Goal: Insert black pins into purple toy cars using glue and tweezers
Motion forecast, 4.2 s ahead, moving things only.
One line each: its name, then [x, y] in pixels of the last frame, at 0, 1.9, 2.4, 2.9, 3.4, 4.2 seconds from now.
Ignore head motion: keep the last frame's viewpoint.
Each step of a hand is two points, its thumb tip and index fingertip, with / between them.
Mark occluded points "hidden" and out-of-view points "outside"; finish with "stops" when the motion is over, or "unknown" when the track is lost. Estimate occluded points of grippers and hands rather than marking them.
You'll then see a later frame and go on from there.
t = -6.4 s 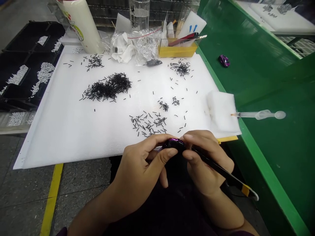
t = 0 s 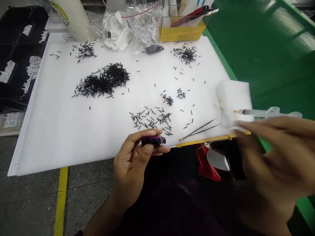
purple toy car: [154, 140] [161, 147] [168, 145] stops
black tweezers with yellow band: [199, 130] hidden [204, 193] [200, 189] [201, 190] [223, 185]
left hand: [151, 140]/[158, 133] [176, 155]/[161, 138] [177, 152]/[173, 136] [169, 146]/[174, 137] [168, 144]/[172, 138] [167, 144]/[172, 137]

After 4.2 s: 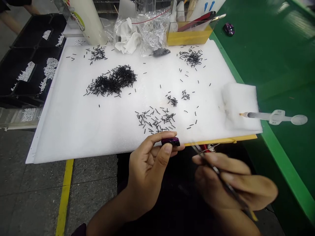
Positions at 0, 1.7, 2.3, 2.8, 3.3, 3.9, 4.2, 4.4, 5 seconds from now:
purple toy car: [170, 142] [160, 139] [170, 147] [172, 148] [171, 152] [172, 145] [179, 143] [180, 140] [183, 144]
black tweezers with yellow band: [224, 183] hidden [210, 200] [209, 204] [240, 209] [217, 198] [239, 193] [238, 195] [246, 168]
left hand: [171, 140]/[176, 134] [176, 145]/[164, 132] [179, 151]/[175, 138] [174, 149]/[180, 140] [174, 149]/[179, 149] [177, 154]/[183, 139] [180, 143]/[188, 136] [180, 139]/[188, 135] [181, 145]/[188, 139]

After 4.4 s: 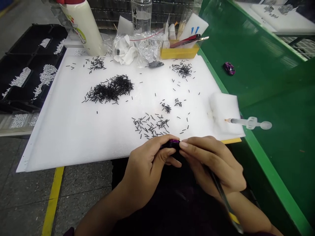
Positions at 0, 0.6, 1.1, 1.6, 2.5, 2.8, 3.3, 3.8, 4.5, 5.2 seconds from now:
purple toy car: [173, 144] [175, 148] [175, 155] [175, 153] [179, 162] [290, 151] hidden hidden hidden hidden
purple toy car: [229, 68] [229, 68] [229, 68] [229, 68] [229, 68] [229, 68] [229, 68] outside [167, 144] [167, 138]
black tweezers with yellow band: [219, 189] [224, 166] [229, 168] [229, 194] [212, 166] [313, 165] outside outside [201, 115] [199, 115]
clear glue syringe: [248, 123] [248, 123] [248, 123] [248, 123] [248, 123] [248, 123] [248, 123] [248, 123] [248, 123] [276, 136]
left hand: [172, 143]/[179, 140] [174, 149]/[180, 143] [173, 156]/[180, 147] [176, 151]/[180, 146] [176, 153]/[183, 145] [148, 130]/[153, 126] [153, 129]/[151, 125] [162, 141]/[159, 125] [177, 144]/[170, 136] [172, 140]/[169, 132]
right hand: [185, 147]/[180, 146] [182, 151]/[191, 134] [178, 156]/[187, 141] [181, 163]/[182, 150] [185, 178]/[175, 156] [273, 155]/[297, 170] unknown

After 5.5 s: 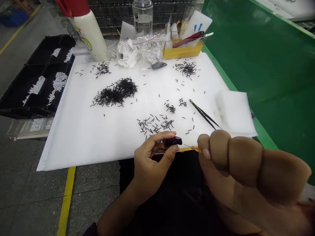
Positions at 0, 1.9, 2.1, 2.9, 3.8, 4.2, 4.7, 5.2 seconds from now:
purple toy car: [172, 142] [166, 138] [154, 139] [156, 144] [161, 145] [161, 145] [168, 147] [169, 148]
black tweezers with yellow band: [205, 115] [205, 115] [205, 115] [203, 147] [212, 171] [205, 193] [205, 193] [198, 190]
clear glue syringe: [209, 151] hidden [259, 117] stops
left hand: [177, 144]/[174, 135] [169, 141]/[171, 132] [153, 137]/[157, 132] [160, 142]/[160, 137] [175, 151]/[163, 138] [174, 151]/[164, 136] [175, 153]/[170, 138] [176, 152]/[173, 140]

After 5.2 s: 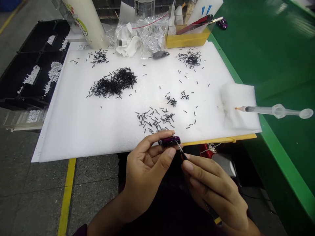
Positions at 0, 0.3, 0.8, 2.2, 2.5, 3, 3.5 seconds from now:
black tweezers with yellow band: [199, 185] [196, 185] hidden [230, 180] [210, 171] [211, 157] [234, 139]
left hand: [176, 145]/[173, 133] [173, 141]/[171, 136] [170, 141]/[170, 137] [172, 140]/[172, 132] [170, 140]/[174, 132] [174, 141]/[177, 134] [173, 137]/[173, 134]

